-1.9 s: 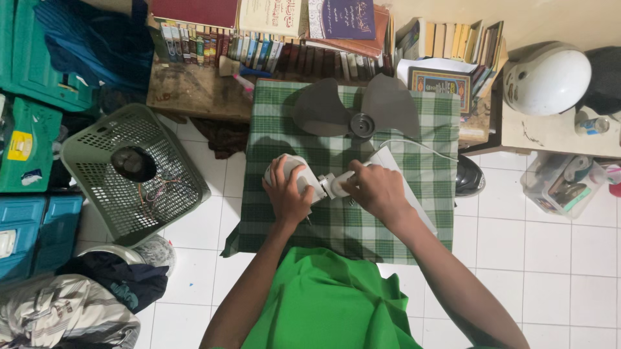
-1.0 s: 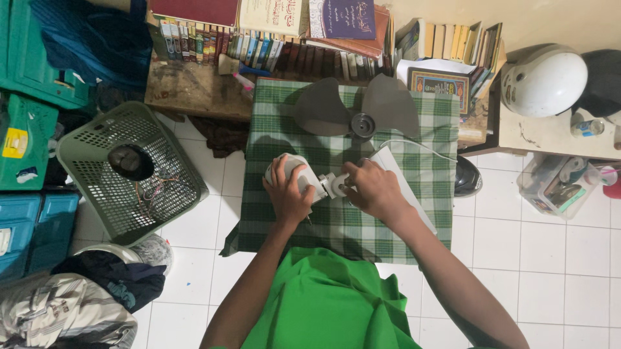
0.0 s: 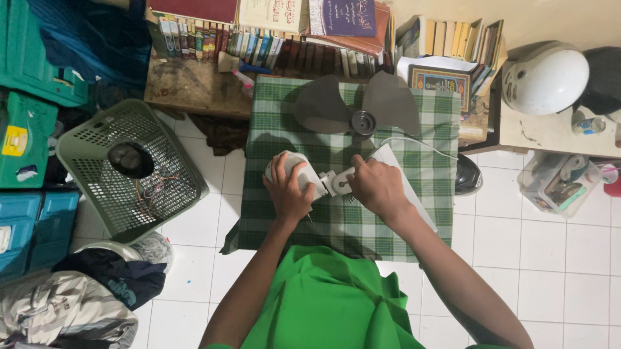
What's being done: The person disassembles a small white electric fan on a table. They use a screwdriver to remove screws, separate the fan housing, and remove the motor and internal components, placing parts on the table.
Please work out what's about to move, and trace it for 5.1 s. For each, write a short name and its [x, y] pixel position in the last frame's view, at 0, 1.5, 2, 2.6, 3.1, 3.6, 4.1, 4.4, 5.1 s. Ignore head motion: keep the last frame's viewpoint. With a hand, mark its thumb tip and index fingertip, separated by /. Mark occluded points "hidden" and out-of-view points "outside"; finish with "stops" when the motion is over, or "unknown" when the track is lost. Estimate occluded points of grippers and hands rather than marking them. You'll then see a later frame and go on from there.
dark-handled screwdriver: [363, 167] [356, 170] [349, 172] [351, 170] [353, 170] [357, 166] [363, 171] [368, 171] [369, 162]
small metal nut: hidden hidden hidden hidden [336, 206] [340, 208] [341, 206] [348, 203] [348, 203]
left hand: [310, 185]/[302, 164] [329, 200]/[333, 191] [326, 198]/[333, 192] [323, 197]/[329, 191] [336, 208]/[336, 203] [340, 213]/[338, 208] [345, 220]/[340, 209] [340, 220]/[341, 209] [348, 177]/[350, 170]
right hand: [350, 177]/[358, 167] [359, 191]/[347, 180] [343, 186]/[342, 172] [344, 188]/[342, 176] [346, 186]/[342, 172] [350, 187]/[344, 168] [350, 180]/[357, 152] [355, 178]/[363, 159] [355, 170]/[360, 161]

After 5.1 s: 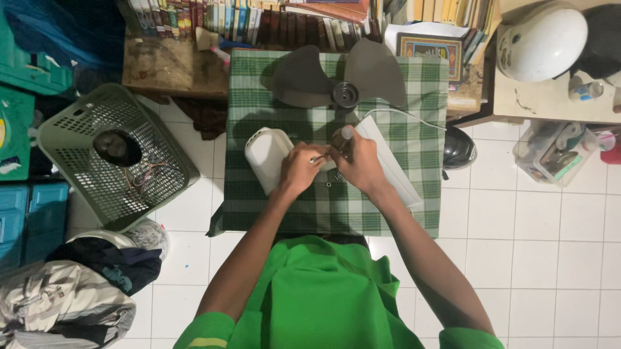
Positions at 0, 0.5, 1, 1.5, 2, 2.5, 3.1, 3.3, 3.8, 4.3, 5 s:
dark-handled screwdriver: [343, 142] [362, 200] [354, 205] stops
left hand: [327, 158]/[329, 150] [306, 163]/[307, 152] [306, 167]/[309, 154] [313, 180]/[312, 157] [309, 182]/[313, 156] [298, 183]/[313, 155] stops
right hand: [331, 150]/[336, 140] [369, 193]/[363, 194] [361, 200]/[354, 209] [340, 177]/[331, 180] [339, 163]/[324, 167] [336, 163]/[325, 164] [338, 163]/[322, 163] [338, 164]/[322, 160] [334, 163]/[322, 161] [333, 176]/[335, 162] [335, 172]/[334, 165]

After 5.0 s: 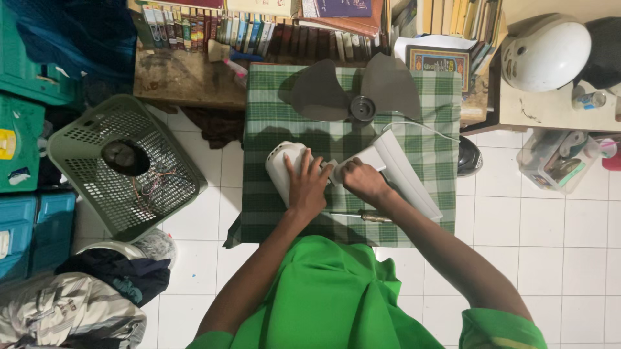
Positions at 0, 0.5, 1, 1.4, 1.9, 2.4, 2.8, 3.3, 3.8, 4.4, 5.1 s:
white fan base with grey panel: [399, 174] [399, 174] [399, 174] [399, 174] [399, 174] [399, 174] [399, 174] [401, 169] [407, 162] [411, 154] [412, 152]
long metal bolt: hidden [344, 174] [358, 166] [365, 181] [352, 198] [354, 192] stops
left hand: [316, 192]/[329, 166] [315, 191]/[329, 165] [317, 188]/[329, 165] [318, 195]/[329, 165] [318, 195]/[330, 167] [318, 194]/[330, 166] [319, 194]/[331, 166] [315, 186]/[323, 162] [319, 190]/[320, 165] [317, 195]/[323, 168] [323, 184]/[303, 152]
right hand: [351, 180]/[350, 174] [351, 176]/[349, 170] [364, 174]/[365, 166] [374, 187]/[371, 187] [359, 202]/[354, 204] [357, 200]/[353, 201] [365, 202]/[365, 200] [393, 189]/[415, 167] [402, 182]/[424, 163] [413, 178]/[427, 152] [411, 172]/[428, 148]

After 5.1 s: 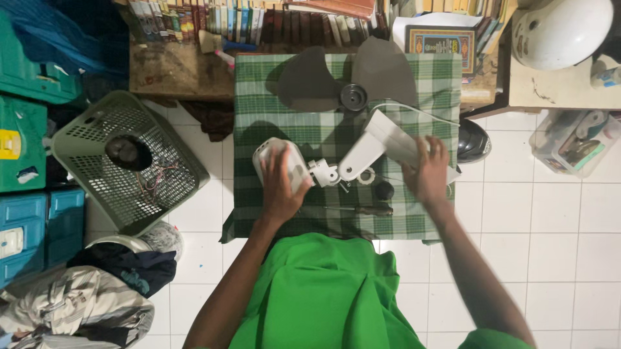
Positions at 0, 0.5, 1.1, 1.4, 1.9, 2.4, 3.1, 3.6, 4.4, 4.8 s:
white fan motor housing: [281, 167] [286, 166] [284, 170] [284, 172] [288, 177] [304, 197] [309, 219] [308, 220] [287, 172] [265, 177]
white fan base with grey panel: [400, 145] [404, 157] stops
dark-handled screwdriver: [362, 209] [359, 207] [358, 209] [360, 216] [374, 219] [371, 219] [353, 218] [354, 217] [366, 209] [354, 196]
left hand: [309, 181]/[287, 149] [304, 159]/[251, 149] [281, 162]/[278, 161] [283, 173]/[271, 153] [299, 200]/[269, 153] [311, 219]/[283, 175] [309, 242]/[304, 216] [314, 250]/[302, 218] [277, 196]/[277, 150] [247, 196]/[251, 174]
right hand: [403, 165]/[419, 140] [360, 224]/[364, 202] [362, 221]/[363, 204] [364, 230]/[364, 216] [369, 230]/[372, 220] [370, 230]/[367, 227] [341, 217]/[340, 235] [336, 215]/[333, 230] [346, 206]/[338, 209] [345, 185]/[338, 179]

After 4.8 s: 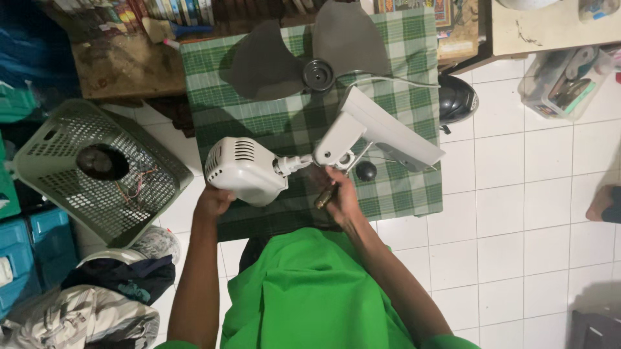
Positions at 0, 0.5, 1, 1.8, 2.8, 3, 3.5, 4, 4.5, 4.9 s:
white fan motor housing: [246, 171] [265, 177] [276, 183] [288, 191] [285, 185] [281, 173] [280, 156] stops
white fan base with grey panel: [382, 131] [381, 138] [381, 142] [384, 144] [384, 144] [384, 150] [377, 173] [381, 165] [377, 161] [377, 161]
dark-handled screwdriver: [339, 180] [380, 179] [372, 177] [373, 167] [362, 177] [357, 179] [350, 181] [360, 169] [325, 169] [312, 162]
left hand: [231, 194]/[232, 171] [242, 196]/[252, 174] [251, 190]/[267, 177] [269, 177]/[294, 184] [276, 186]/[301, 201] [266, 180]/[287, 194] [250, 157]/[266, 168] [277, 156]/[273, 150] [287, 153]/[236, 131] [287, 144]/[257, 130]
right hand: [329, 168]/[321, 163] [357, 178]/[356, 187] [359, 167]/[365, 185] [364, 153]/[364, 170] [342, 173]/[335, 165] [336, 177]/[329, 168] [330, 176]/[328, 166] [341, 166]/[340, 158] [312, 174]/[320, 160] [294, 173]/[311, 150]

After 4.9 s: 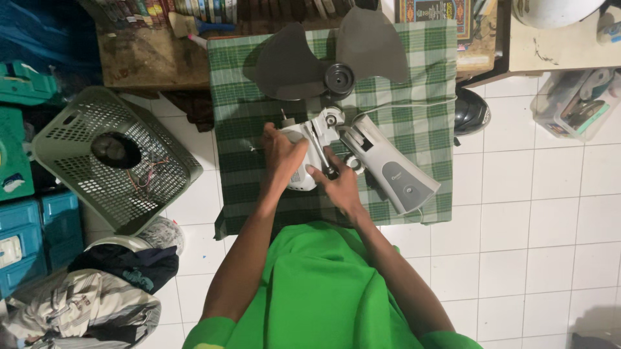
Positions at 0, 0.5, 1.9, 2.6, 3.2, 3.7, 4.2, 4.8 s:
white fan motor housing: [298, 156] [296, 159] [298, 168] [314, 198] [318, 200] [314, 194] [311, 193] [301, 186]
white fan base with grey panel: [390, 165] [390, 165] [383, 163] [401, 151] [390, 150] [392, 152] [394, 154] [391, 161]
dark-handled screwdriver: [325, 161] [319, 164] [341, 167] [366, 172] [362, 152] [362, 152] [383, 161] [372, 168]
left hand: [302, 141]/[273, 126] [293, 144]/[275, 134] [289, 164]/[292, 154] [292, 178]/[313, 183] [296, 177]/[321, 188] [291, 183]/[308, 190] [309, 214]/[300, 183] [312, 215]/[274, 164]
right hand: [308, 170]/[325, 149] [304, 175]/[323, 154] [318, 183]/[324, 159] [363, 172]/[356, 168] [342, 155]/[343, 152] [341, 157]/[349, 142] [356, 168]/[355, 178] [364, 173]/[351, 153]

